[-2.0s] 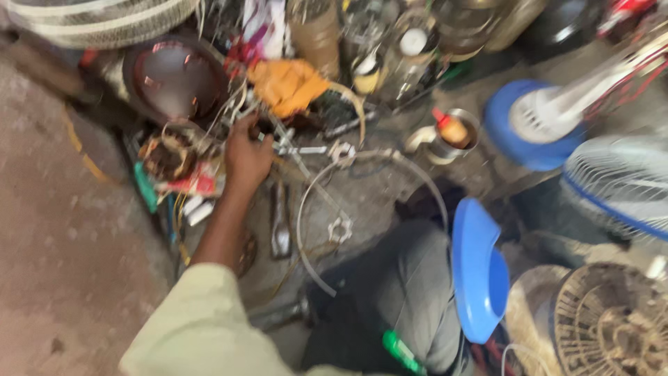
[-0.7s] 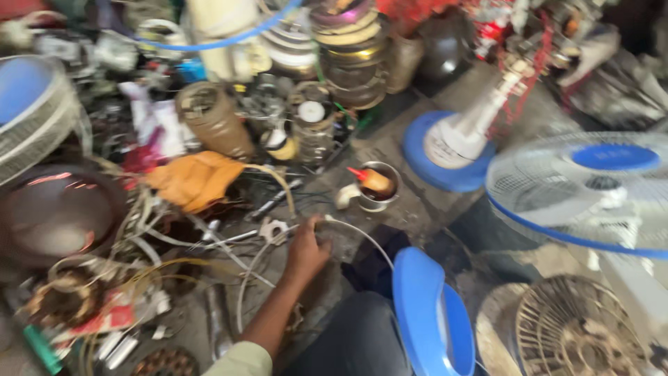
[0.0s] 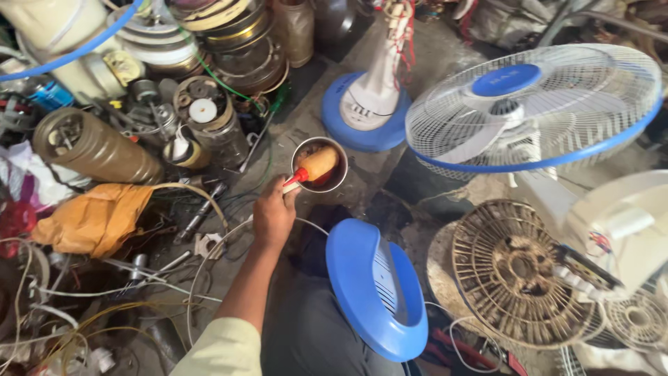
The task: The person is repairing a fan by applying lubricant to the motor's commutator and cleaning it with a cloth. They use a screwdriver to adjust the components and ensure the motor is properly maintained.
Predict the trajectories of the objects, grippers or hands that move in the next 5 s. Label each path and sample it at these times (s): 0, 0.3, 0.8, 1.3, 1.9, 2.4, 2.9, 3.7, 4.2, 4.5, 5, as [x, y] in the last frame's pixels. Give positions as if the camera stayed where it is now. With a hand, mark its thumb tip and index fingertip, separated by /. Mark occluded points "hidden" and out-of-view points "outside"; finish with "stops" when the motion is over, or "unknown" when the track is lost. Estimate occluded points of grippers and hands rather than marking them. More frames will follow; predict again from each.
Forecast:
metal mug with red-nozzled oil bottle: [319, 165] [405, 181] [524, 279] [515, 273] [505, 268] [504, 269] [503, 269] [504, 269] [502, 267] [497, 266] [494, 266]
fan switch assembly with white push buttons: [584, 272] [584, 272] [584, 272] [584, 272] [584, 272] [584, 272] [584, 272] [584, 272] [584, 272] [584, 272] [577, 283]
left hand: [297, 190]/[288, 178] [366, 210]/[354, 195] [450, 291]/[458, 262] [450, 292]/[457, 268] [445, 286]/[449, 264] [444, 287]/[449, 266] [444, 288]/[449, 267] [444, 288]/[449, 267] [451, 285]/[448, 265] stops

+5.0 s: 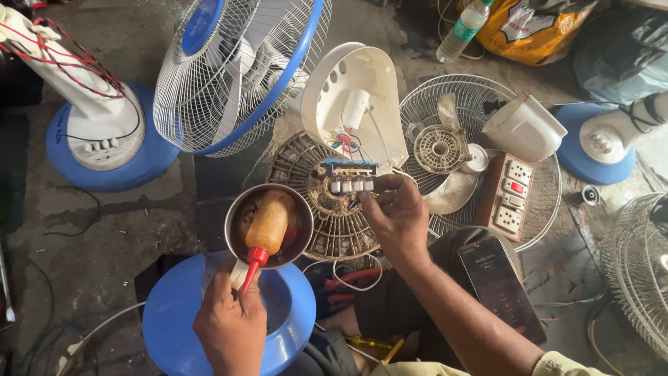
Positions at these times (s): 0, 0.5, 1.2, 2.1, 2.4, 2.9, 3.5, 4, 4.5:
metal mug with red-nozzled oil bottle: [268, 226] [269, 227] [270, 230] [259, 222] [268, 223] [265, 216] [262, 222] [258, 223] [61, 271]
left hand: [253, 268]/[239, 259] [253, 269]/[239, 258] [254, 272]/[238, 258] [242, 271]/[219, 254] [241, 278]/[222, 257] [239, 277]/[225, 253] [237, 278]/[222, 255] [236, 278]/[219, 259] [77, 338]/[74, 344]
right hand: [362, 195]/[373, 186] [368, 188]/[366, 188] [372, 188]/[381, 177] [325, 259]/[305, 219] [317, 267]/[293, 243] [352, 242]/[330, 185] [358, 221]/[344, 173] [363, 221]/[347, 177] [352, 214]/[339, 172]

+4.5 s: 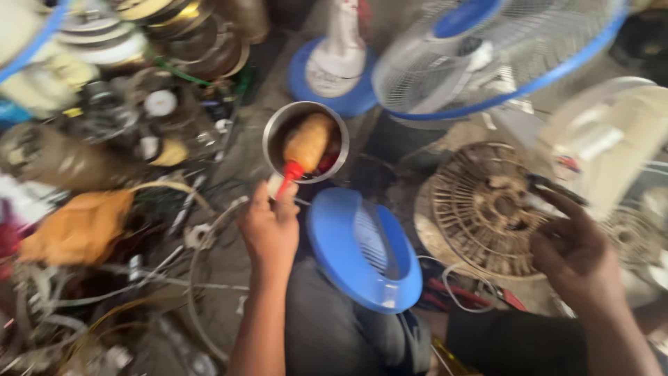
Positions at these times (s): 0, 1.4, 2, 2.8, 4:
metal mug with red-nozzled oil bottle: [306, 142] [273, 147] stops
fan switch assembly with white push buttons: [574, 207] [574, 207] [569, 210] [567, 217] [585, 215]
left hand: [292, 190]/[284, 193] [272, 165]/[257, 149] [566, 230]/[566, 175] [572, 236]/[573, 185] [585, 240]/[574, 187]
right hand: [535, 242]/[545, 198] [566, 262]/[591, 216] [589, 260]/outside [574, 248]/[619, 220] [594, 255]/[667, 205]

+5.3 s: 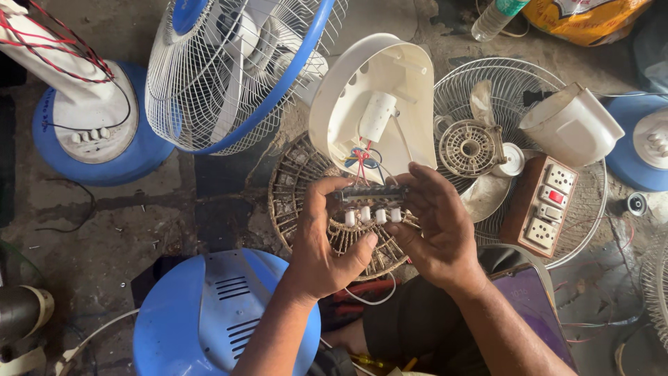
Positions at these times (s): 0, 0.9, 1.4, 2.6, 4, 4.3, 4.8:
fan switch assembly with white push buttons: [371, 202] [374, 152] [385, 147] [378, 156] [379, 153] [371, 160] [372, 167]
left hand: [371, 236]/[349, 183] [355, 184]/[333, 139] [357, 184]/[350, 157] [357, 187]/[352, 162] [366, 191]/[330, 143] [359, 188]/[339, 138] [361, 193]/[340, 139]
right hand: [390, 231]/[417, 167] [416, 154]/[428, 101] [400, 176]/[428, 116] [392, 177]/[397, 147] [406, 170]/[425, 111] [392, 182]/[400, 111] [393, 181]/[391, 129]

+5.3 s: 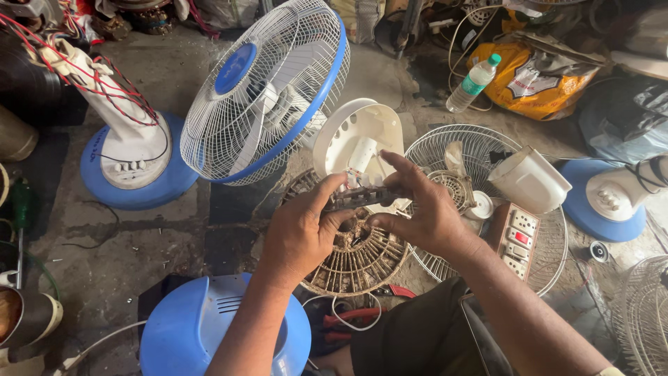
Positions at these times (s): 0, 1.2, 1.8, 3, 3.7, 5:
left hand: [349, 208]/[342, 180] [366, 201]/[359, 190] [365, 211]/[352, 194] [360, 219]/[354, 192] stops
right hand: [370, 225]/[384, 153] [410, 184]/[390, 171] [405, 188]/[380, 180] [387, 203]/[382, 185] [389, 209]/[384, 189] [388, 212]/[384, 183]

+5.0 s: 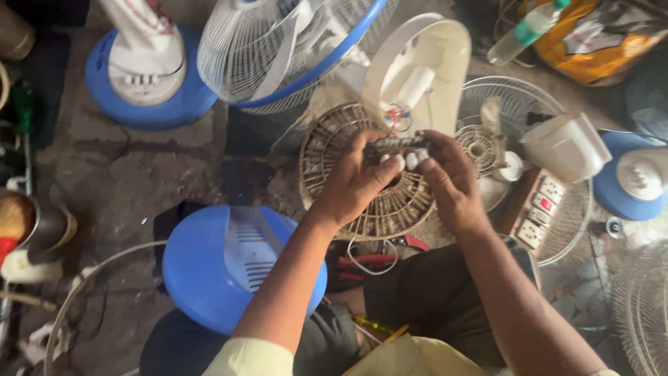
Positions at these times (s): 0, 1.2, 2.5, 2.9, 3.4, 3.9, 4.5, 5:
dark cloth: [172, 221] [172, 221] [172, 221] [172, 221] [172, 221] [172, 221] [123, 302] [264, 359]
left hand: [398, 164]/[393, 137] [396, 168]/[389, 149] [403, 169]/[391, 139] [397, 172]/[385, 144] [399, 162]/[395, 144] [255, 176]/[228, 150] [112, 328]/[96, 330] [348, 328]/[336, 307]
right hand: [427, 163]/[423, 134] [429, 174]/[413, 143] [434, 172]/[418, 139] [426, 168]/[417, 136] [435, 175]/[428, 134] [451, 169]/[457, 139] [464, 226]/[385, 227] [371, 332]/[332, 331]

